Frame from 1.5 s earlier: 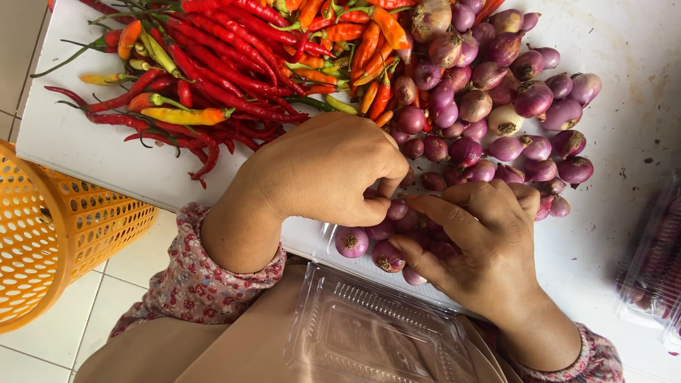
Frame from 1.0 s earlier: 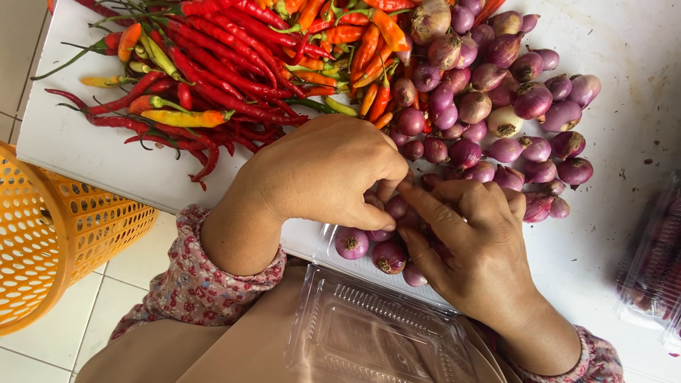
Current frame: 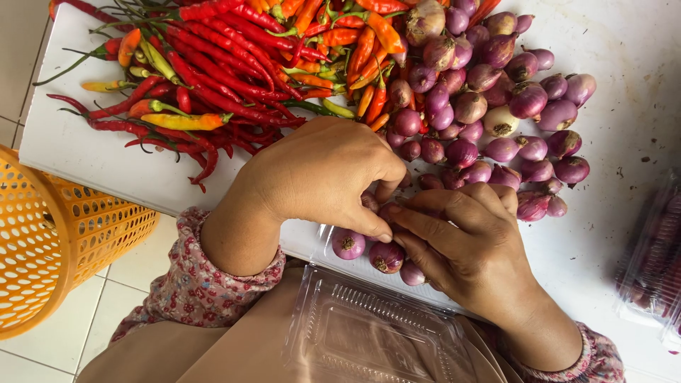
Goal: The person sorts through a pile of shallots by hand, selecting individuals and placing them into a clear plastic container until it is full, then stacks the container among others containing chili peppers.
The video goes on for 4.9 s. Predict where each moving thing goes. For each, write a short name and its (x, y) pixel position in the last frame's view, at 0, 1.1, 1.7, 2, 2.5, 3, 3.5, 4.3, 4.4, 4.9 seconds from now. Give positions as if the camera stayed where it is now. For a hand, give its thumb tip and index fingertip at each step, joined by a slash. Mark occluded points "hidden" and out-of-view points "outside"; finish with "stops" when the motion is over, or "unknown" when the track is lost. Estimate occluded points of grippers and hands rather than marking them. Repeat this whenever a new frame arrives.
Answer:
purple shallot: hidden hidden hidden hidden (453, 185) (449, 186) (451, 195) (444, 218) stops
left hand: (383, 234)/(371, 205) (393, 162)/(399, 170) (406, 179)/(386, 179) (404, 173)/(388, 173) (453, 222)/(484, 156) (460, 210)/(470, 179) (460, 218)/(468, 184) (450, 269)/(444, 192) (455, 246)/(434, 200) (407, 210)/(396, 204)
right hand: (398, 234)/(390, 213) (472, 196)/(463, 182) (456, 194)/(466, 174) (454, 196)/(480, 177) (460, 208)/(470, 178) (463, 205)/(467, 187) (463, 209)/(465, 192) (446, 225)/(458, 197) (447, 249)/(447, 229) (427, 257)/(404, 236)

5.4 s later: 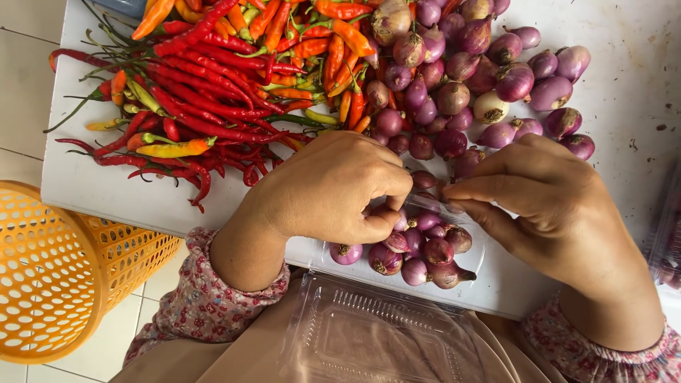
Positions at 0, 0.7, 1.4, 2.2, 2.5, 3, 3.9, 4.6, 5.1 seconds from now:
pinkish tan shallot: hidden hidden hidden (377, 217) (372, 226) (368, 240) hidden hidden hidden
left hand: (391, 209)/(373, 205) (383, 209)/(375, 210) (383, 208)/(378, 207) (375, 227)/(368, 209) (373, 235)/(358, 217) (377, 248)/(343, 236) (391, 251)/(359, 220) (383, 244)/(362, 215) (372, 227)/(363, 218)
right hand: (456, 204)/(447, 193) (437, 224)/(431, 215) (436, 223)/(430, 217) (418, 234)/(412, 220) (416, 233)/(411, 221) (405, 260)/(409, 229) (414, 235)/(415, 210) (413, 235)/(416, 218) (412, 246)/(409, 227)

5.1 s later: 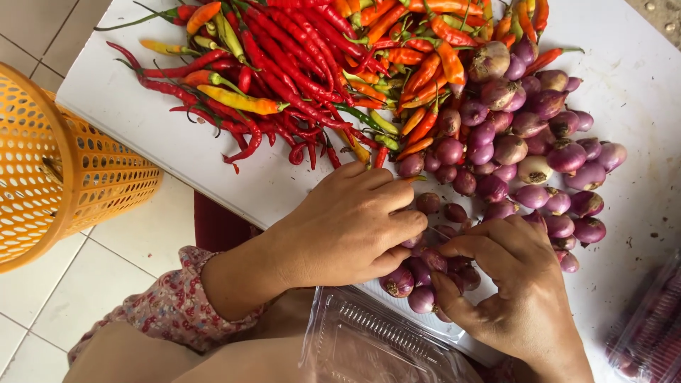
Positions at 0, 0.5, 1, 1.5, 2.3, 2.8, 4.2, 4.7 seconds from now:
left hand: (405, 241)/(401, 229) (401, 233)/(397, 227) (409, 238)/(401, 225) (408, 234)/(399, 224) (397, 241)/(404, 245) (410, 225)/(395, 236) (407, 240)/(394, 237) (432, 200)/(424, 195)
right hand: (437, 270)/(441, 252) (422, 278)/(426, 261) (414, 284)/(420, 259) (416, 277)/(421, 257) (416, 277)/(418, 257) (441, 244)/(434, 227) (458, 230)/(455, 222) (490, 202)/(489, 191)

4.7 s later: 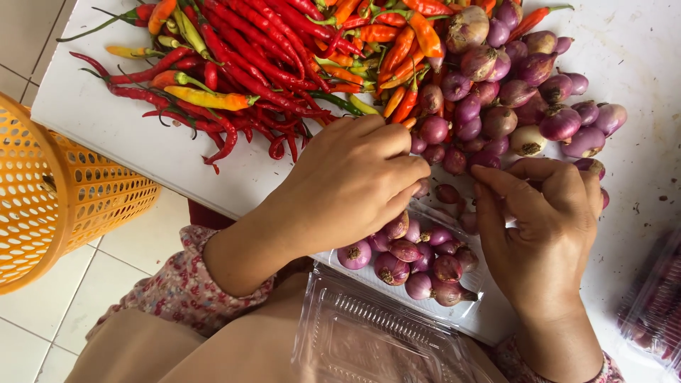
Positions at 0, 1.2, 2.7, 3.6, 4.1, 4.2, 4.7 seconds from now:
left hand: (417, 183)/(409, 178) (334, 226)/(334, 223) (363, 237)/(346, 235) (359, 238)/(339, 240) (362, 240)/(340, 238) (363, 241)/(345, 238) (382, 262)/(365, 238)
right hand: (481, 180)/(478, 168) (387, 267)/(389, 237) (438, 217)/(436, 205) (443, 245)/(446, 228) (406, 278)/(391, 259) (396, 279)/(387, 251) (409, 271)/(404, 247)

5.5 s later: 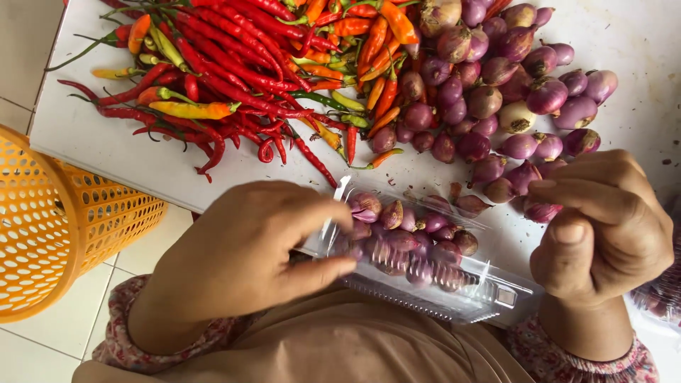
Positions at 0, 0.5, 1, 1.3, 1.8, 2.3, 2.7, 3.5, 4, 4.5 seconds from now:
clear plastic clamshell container: (415, 253) (406, 245) (411, 246) (437, 260) (548, 310) (650, 346) outside outside outside outside
left hand: (356, 265)/(347, 230) (325, 229)/(364, 159) (331, 232)/(368, 168) (347, 242)/(384, 183) (449, 263)/(484, 198) (679, 287)/(667, 273) outside outside outside outside
right hand: (571, 221)/(546, 194) (499, 225)/(492, 216) (501, 252)/(506, 234) (521, 270)/(519, 263) (647, 352)/(633, 349) outside outside outside outside outside

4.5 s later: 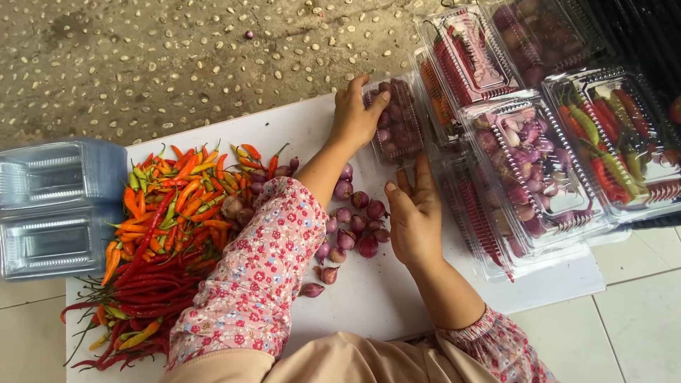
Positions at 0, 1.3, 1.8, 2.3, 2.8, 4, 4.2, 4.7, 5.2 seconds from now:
empty clear plastic clamshell container: (45, 211) (45, 211) (45, 211) (45, 211) (45, 211) (45, 211) (40, 203) outside (97, 322)
left hand: (386, 92)/(368, 77) (403, 123)/(356, 85) (404, 122)/(345, 87) (373, 133)/(344, 101) (278, 235)/(273, 233) (94, 251)/(80, 248) (68, 256)/(81, 254) outside outside
right hand: (392, 187)/(422, 154) (391, 193)/(415, 160) (399, 199)/(423, 160) (390, 215)/(398, 185) (316, 253)/(311, 242) (112, 258)/(99, 243) (109, 257)/(99, 244) (45, 268)/(1, 243) (192, 317)/(189, 311)

